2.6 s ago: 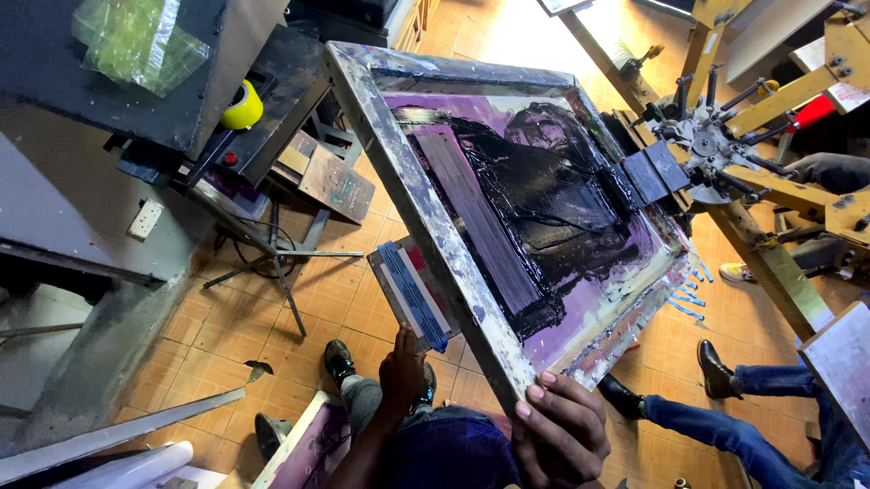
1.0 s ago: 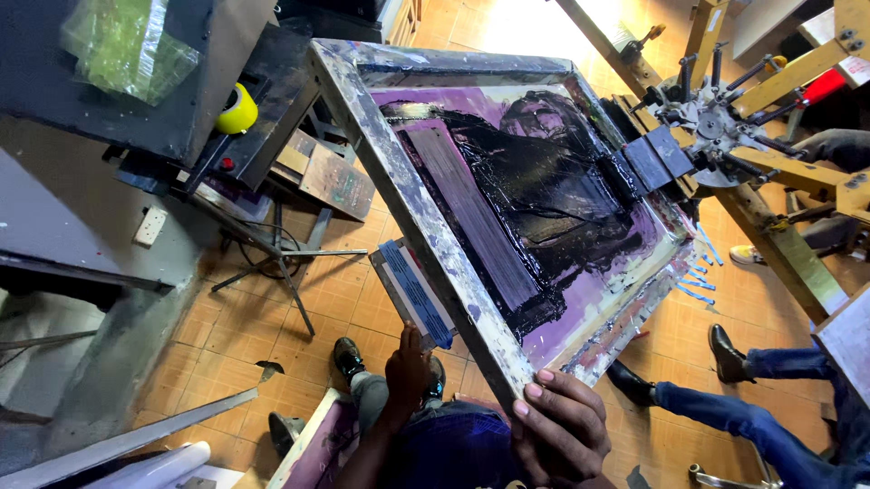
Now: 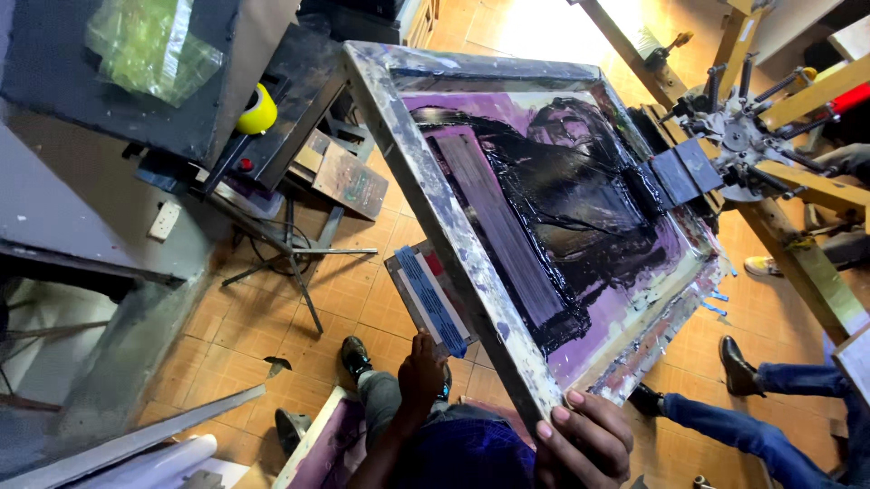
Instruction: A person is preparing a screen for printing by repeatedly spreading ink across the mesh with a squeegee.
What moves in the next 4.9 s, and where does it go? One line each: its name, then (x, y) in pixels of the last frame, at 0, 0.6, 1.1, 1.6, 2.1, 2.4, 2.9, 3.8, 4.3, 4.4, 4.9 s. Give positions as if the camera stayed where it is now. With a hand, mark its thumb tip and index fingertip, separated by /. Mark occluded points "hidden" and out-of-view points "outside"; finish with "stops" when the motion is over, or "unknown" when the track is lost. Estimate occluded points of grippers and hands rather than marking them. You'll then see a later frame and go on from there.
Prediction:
ink-stained screen printing frame: (538, 212) (534, 210) (533, 208) (532, 211) (532, 212) (537, 217) (543, 233) (529, 220) (523, 217) (524, 219) (483, 256)
press platen with blue tape: (435, 296) (436, 300) (437, 305) (427, 303) (428, 287) (416, 261) (382, 160) hidden hidden hidden hidden
press platen with blue tape: (856, 364) (856, 364) (856, 364) (856, 364) (856, 364) (856, 364) (856, 364) (856, 364) (444, 323) (435, 312) hidden
left hand: (446, 359)/(427, 333) (442, 370)/(430, 334) (447, 379)/(435, 342) (447, 368)/(432, 337) (434, 351)/(419, 322) (404, 314)/(400, 288) (409, 265)/(406, 262) (454, 383)/(446, 390) (430, 315)/(402, 294) (427, 297)/(395, 279) (393, 273)/(390, 267)
right hand: (546, 439)/(542, 427) (539, 430)/(536, 426) (525, 432)/(525, 424) (518, 437)/(522, 431) (538, 441)/(545, 436) (550, 450)/(552, 440) (552, 446)/(556, 442) (532, 447)/(540, 445) (525, 447)/(539, 450) (506, 444)/(521, 441) (449, 429)/(433, 422)

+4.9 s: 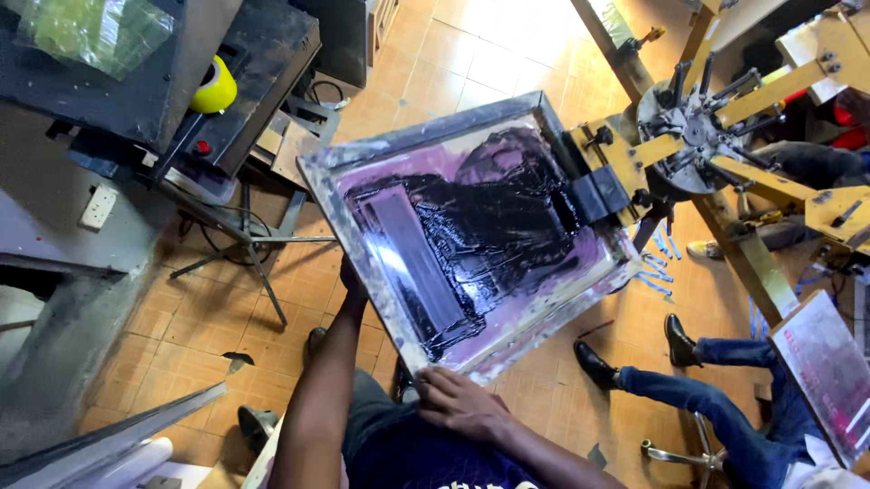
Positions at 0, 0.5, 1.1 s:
ink-stained screen printing frame: (465, 238) (462, 248) (463, 265)
ink-covered squeegee: (593, 197) (593, 197) (535, 244)
left hand: (366, 257)/(362, 251) (377, 342)/(398, 350) (389, 334)/(397, 353)
right hand: (433, 414)/(417, 409) (411, 402)/(405, 395) (543, 221)/(560, 208)

